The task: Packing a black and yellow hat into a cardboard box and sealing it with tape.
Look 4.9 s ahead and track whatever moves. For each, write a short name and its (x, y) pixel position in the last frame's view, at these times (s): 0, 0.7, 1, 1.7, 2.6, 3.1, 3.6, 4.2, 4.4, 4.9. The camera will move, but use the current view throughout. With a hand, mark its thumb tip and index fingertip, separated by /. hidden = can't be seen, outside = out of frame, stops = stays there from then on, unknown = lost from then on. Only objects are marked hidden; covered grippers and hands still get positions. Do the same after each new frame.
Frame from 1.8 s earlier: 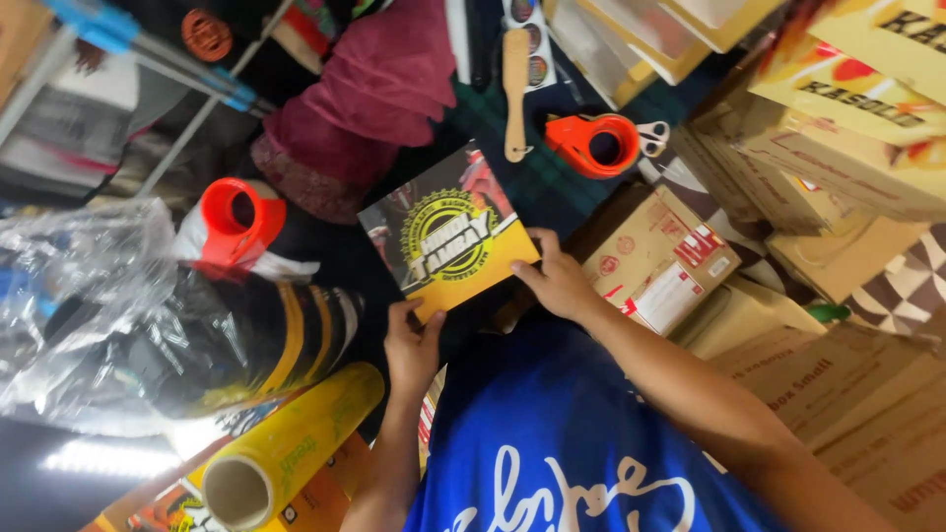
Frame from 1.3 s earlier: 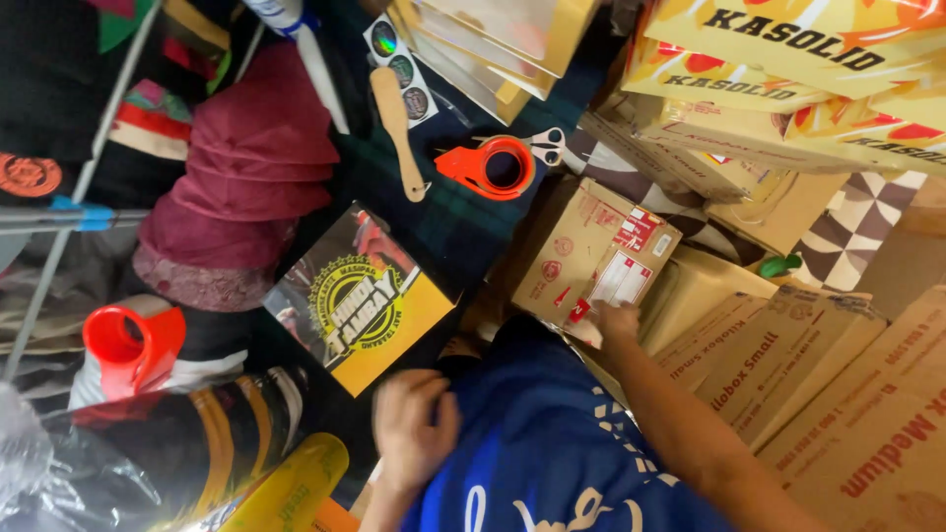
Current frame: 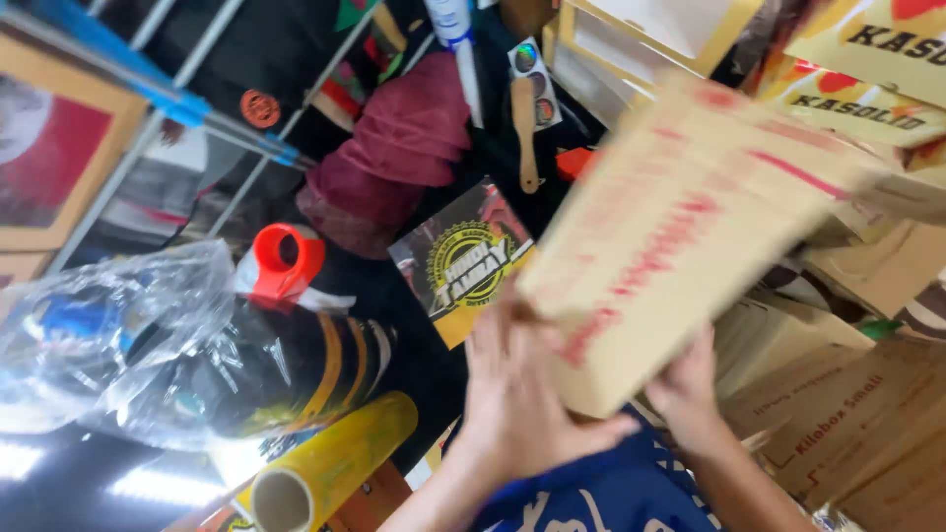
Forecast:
black and yellow Hindi Tambay hat box: (461, 262) hidden hidden (650, 273) (737, 321) hidden hidden (438, 122) (443, 110) (456, 194)
brown LBC cardboard shipping box: (673, 244) (403, 300) (378, 317) (404, 320) (501, 310) (501, 302) (478, 300) (486, 299) (481, 302) (421, 328)
white and red shipping label: hidden (499, 275) (488, 299) (492, 313) (509, 354) (503, 347) (503, 347) (503, 347) (515, 346) (497, 355)
left hand: (628, 427)/(565, 323) (383, 482)/(326, 435) (377, 486)/(318, 432) (391, 462)/(324, 404) (419, 288)/(417, 272) (445, 349)/(439, 270) (367, 277)/(363, 271) (400, 252)/(397, 234) (533, 295)/(500, 279) (556, 340)/(540, 322)
right hand: (735, 283)/(686, 268) (549, 274)/(549, 263) (537, 277)/(546, 268) (740, 267)/(740, 237) (837, 292)/(822, 272) unknown

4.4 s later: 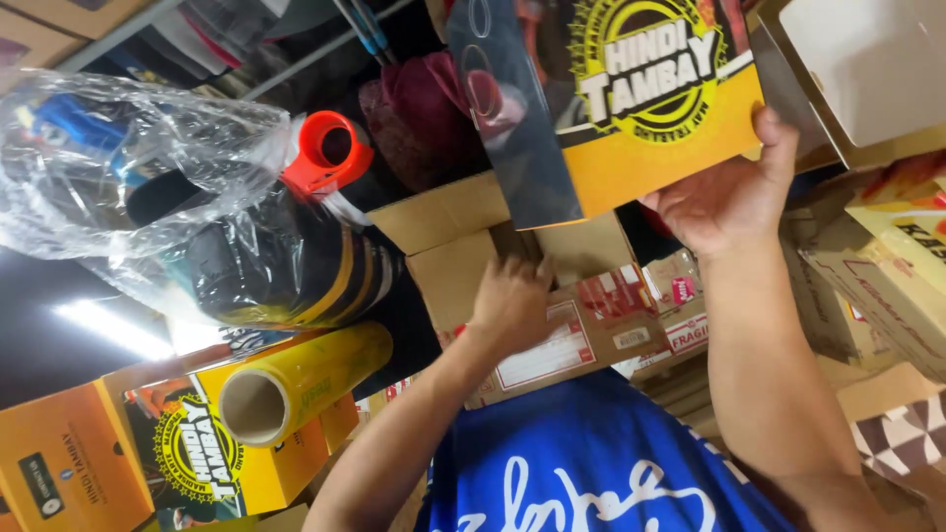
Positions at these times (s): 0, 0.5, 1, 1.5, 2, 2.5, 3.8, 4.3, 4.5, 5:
black and yellow Hindi Tambay hat box: (613, 96) (575, 190) (542, 196) (660, 65) (562, 60) (603, 83) stops
brown LBC cardboard shipping box: (517, 288) (442, 285) (514, 310) (508, 282) (507, 318) (500, 279) (517, 271) (510, 272) (513, 274) (522, 272)
white-handled scissors: (731, 218) (731, 218) (731, 218) (731, 218) (731, 218) (731, 218) (657, 277) (641, 273) (648, 280) (800, 268)
white and red shipping label: (544, 352) (523, 353) (502, 354) (502, 354) (502, 354) (502, 354) (502, 354) (502, 354) (502, 354) hidden
left hand: (574, 306)/(545, 275) (569, 352)/(560, 328) (652, 310)/(630, 290) (635, 329)/(612, 320) (625, 358)/(604, 333) (623, 325)/(606, 305) (621, 338)/(590, 305) (620, 343)/(594, 306) (625, 345)/(591, 308) (621, 369)/(634, 368)
right hand: (758, 114)/(679, 92) (752, 199)/(690, 147) (655, 189)/(612, 168) (814, 64)/(740, 18) (632, 58)/(622, 61) (664, 155)/(663, 132) (711, 270)/(679, 267) (660, 248)/(656, 256) (665, 250)/(666, 261) (774, 291)/(796, 274)

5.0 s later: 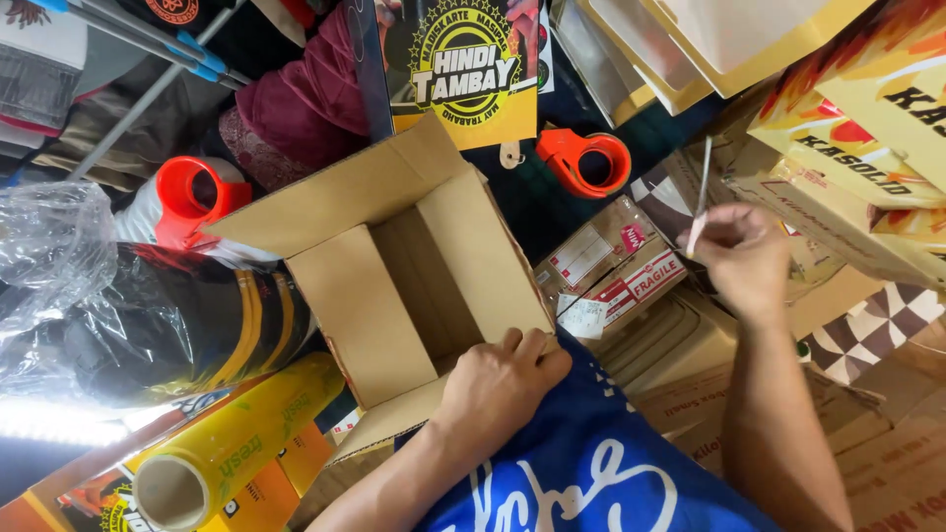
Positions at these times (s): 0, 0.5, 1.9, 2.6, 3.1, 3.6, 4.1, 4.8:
black and yellow Hindi Tambay hat box: (451, 71) (451, 71) (451, 71) (451, 71) (395, 30) (333, 53) (458, 250) (283, 376)
brown LBC cardboard shipping box: (414, 288) (417, 285) (402, 270) (439, 271) (408, 281) (410, 286) (353, 334) (411, 288)
white-handled scissors: (699, 214) (634, 185) (612, 166) stops
left hand: (536, 365)/(548, 361) (564, 370)/(569, 370) (410, 406)/(332, 371) (404, 399)/(311, 350) (401, 402)/(326, 348) (404, 406)/(338, 350) (387, 415)/(335, 366) (381, 412)/(355, 394)
right hand: (684, 241)/(701, 219) (636, 175)/(643, 172) (466, 321)/(494, 297) (635, 179)/(630, 173) (444, 44)/(507, 42) (443, 16)/outside (675, 348)/(742, 241) (473, 322)/(477, 242)

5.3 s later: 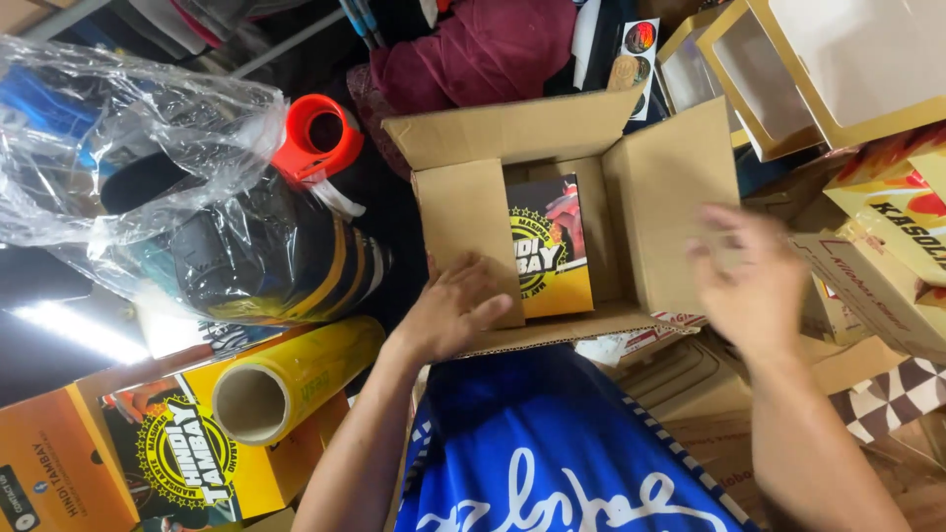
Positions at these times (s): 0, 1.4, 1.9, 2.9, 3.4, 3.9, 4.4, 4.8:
brown LBC cardboard shipping box: (547, 229) (527, 222) (522, 239) (524, 251) (517, 252) (525, 246) (511, 245) (522, 242)
orange tape dispenser with brown tape: (670, 188) (670, 188) (670, 188) (670, 188) (670, 188) (656, 181) (564, 286) (555, 305)
left hand: (515, 305)/(498, 275) (498, 318)/(452, 270) (498, 296)/(438, 250) (481, 226)/(473, 184) (516, 240)/(480, 178) (524, 239)/(503, 168) (515, 229)/(500, 168) (514, 226)/(501, 169)
right hand: (689, 256)/(695, 212) (592, 138)/(597, 79) (602, 225)/(593, 209) (570, 330)/(591, 300) (571, 344)/(572, 321) (654, 213)/(660, 214) (571, 317)/(571, 303) (564, 332)/(568, 327)

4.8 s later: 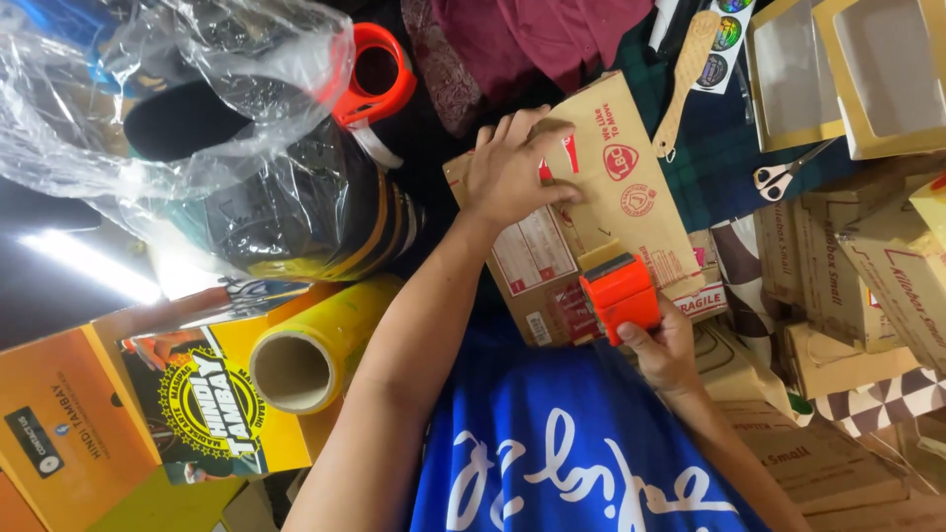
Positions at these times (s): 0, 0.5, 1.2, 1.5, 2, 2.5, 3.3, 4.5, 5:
orange tape dispenser with brown tape: (619, 296) (626, 301) (634, 302) (635, 301) (626, 295) (618, 299) (615, 304) (623, 291) (635, 285)
white and red shipping label: (532, 251) (532, 251) (516, 230) (497, 226) (445, 189) (470, 253) hidden hidden hidden
left hand: (576, 199)/(572, 133) (583, 198)/(575, 132) (564, 266)/(563, 263) (484, 209)/(496, 203) (417, 191)/(416, 159) (439, 229)/(444, 215) (416, 364)/(421, 377) (401, 385)/(402, 387) (571, 200)/(568, 126)

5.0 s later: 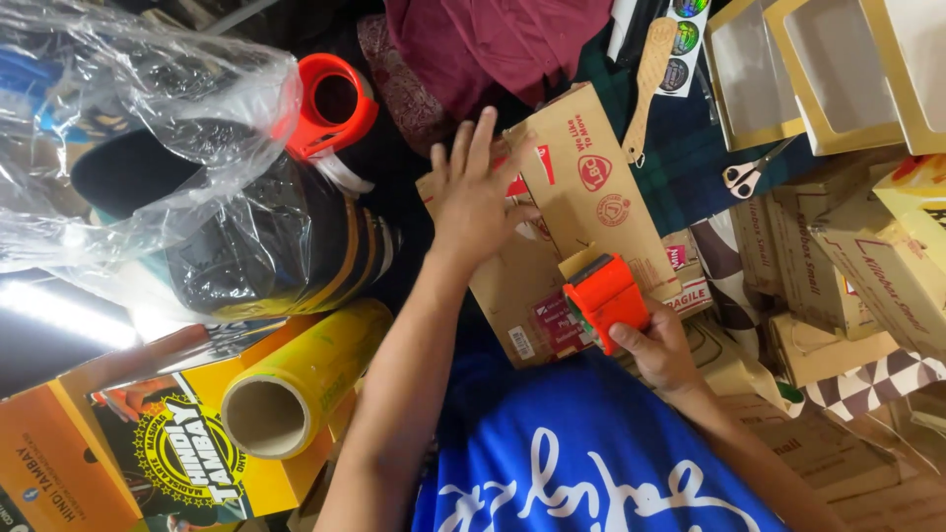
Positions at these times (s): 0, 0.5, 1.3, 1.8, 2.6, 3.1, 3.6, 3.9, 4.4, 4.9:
brown LBC cardboard shipping box: (547, 229) (549, 222) (557, 216) (557, 216) (560, 222) (558, 228) (565, 227) (573, 232) stops
orange tape dispenser with brown tape: (606, 300) (575, 250) (566, 233) (574, 244) (567, 249) (580, 280) (584, 274) (599, 304) (637, 390) (634, 401)
left hand: (540, 215)/(530, 143) (535, 208)/(526, 138) (541, 168)/(538, 175) (487, 91)/(484, 96) (518, 138)/(524, 139) (523, 167)/(537, 136) (557, 204)/(557, 153) (562, 206)/(560, 156) (560, 206)/(560, 157) (574, 232)/(560, 156)
right hand: (605, 324)/(604, 329) (574, 274)/(585, 279) (560, 269)/(577, 270) (570, 265)/(591, 279) (564, 266)/(588, 283) (573, 290)/(605, 311) (578, 280)/(602, 303) (596, 320)/(620, 331) (636, 410)/(670, 438) (635, 416)/(653, 440)

